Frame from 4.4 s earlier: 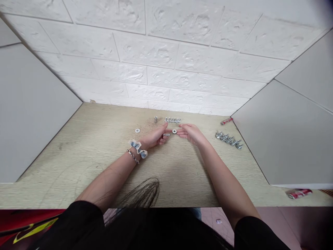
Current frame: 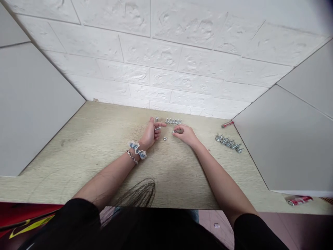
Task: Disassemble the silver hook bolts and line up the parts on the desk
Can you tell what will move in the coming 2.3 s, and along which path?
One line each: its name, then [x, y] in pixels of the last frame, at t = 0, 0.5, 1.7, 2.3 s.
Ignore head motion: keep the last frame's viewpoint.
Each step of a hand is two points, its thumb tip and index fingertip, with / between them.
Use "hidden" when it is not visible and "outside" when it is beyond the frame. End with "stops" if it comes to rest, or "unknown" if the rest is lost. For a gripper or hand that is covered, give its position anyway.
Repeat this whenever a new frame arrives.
small silver nut: [165, 138] [165, 138] [161, 124] hidden
left hand: [153, 117]/[165, 126] [150, 116]/[162, 126] [147, 115]/[157, 124] [158, 117]/[167, 123]
right hand: [173, 134]/[174, 132] [170, 135]/[170, 130] [164, 129]/[160, 126] [167, 128]/[165, 130]

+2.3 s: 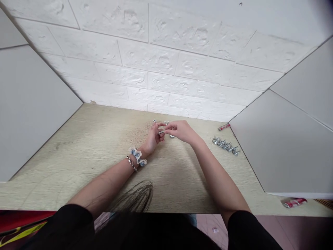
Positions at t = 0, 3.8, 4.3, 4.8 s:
silver bolt: [161, 132] [181, 125] stops

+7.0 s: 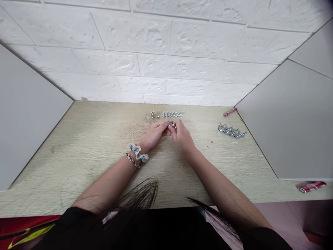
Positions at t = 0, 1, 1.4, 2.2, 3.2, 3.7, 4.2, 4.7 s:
left hand: [171, 121]/[175, 127] [173, 123]/[172, 120] [176, 131]/[175, 121] [169, 121]/[169, 130] [171, 123]/[169, 133] [170, 122]/[169, 133] stops
right hand: [170, 126]/[169, 126] [183, 121]/[181, 123] [172, 122]/[172, 131] [171, 126]/[170, 124] [175, 121]/[175, 131] [176, 121]/[177, 132] [175, 120]/[175, 131] [172, 122]/[175, 128]

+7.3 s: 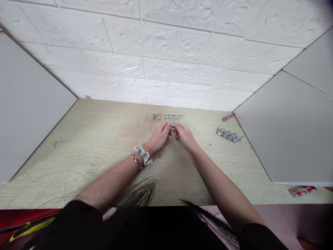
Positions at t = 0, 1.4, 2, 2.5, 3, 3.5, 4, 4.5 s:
silver hook bolt: [173, 128] [172, 127] [172, 128] [172, 128] [171, 129] [167, 125] [162, 123] [163, 123]
flat silver washer: hidden hidden [173, 127] [172, 127] [172, 127] [175, 124] [177, 122] [174, 126]
left hand: [171, 124]/[170, 133] [169, 124]/[168, 133] [173, 128]/[170, 137] [173, 129]/[170, 137] [170, 125]/[169, 134] [165, 118]/[171, 129] [158, 115]/[163, 128] [159, 115]/[162, 128]
right hand: [174, 121]/[175, 132] [173, 123]/[174, 126] [159, 117]/[158, 118] [160, 118]/[158, 120] [166, 111]/[162, 109] [167, 128]/[165, 132] [178, 126]/[175, 126] [176, 129]/[174, 131]

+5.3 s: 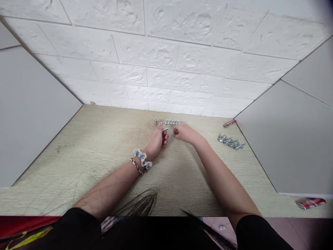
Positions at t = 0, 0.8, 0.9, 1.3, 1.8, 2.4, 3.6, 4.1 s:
silver hook bolt: [165, 130] [167, 128] [167, 128] [172, 123] [189, 124] stops
silver hook bolt: [240, 147] [240, 147] [240, 147] [240, 147] [240, 147] [240, 147] [241, 146] [237, 128]
left hand: [163, 122]/[165, 134] [163, 123]/[167, 133] [164, 123]/[167, 133] [164, 124]/[168, 128] [166, 125]/[172, 134] [167, 125]/[174, 136] [170, 128]/[174, 137] [173, 132]/[175, 133]
right hand: [178, 135]/[175, 136] [173, 131]/[170, 129] [170, 129]/[167, 130] [176, 123]/[174, 125] [192, 122]/[190, 124] [187, 121]/[186, 122] [247, 146]/[243, 143] [238, 127]/[234, 127]

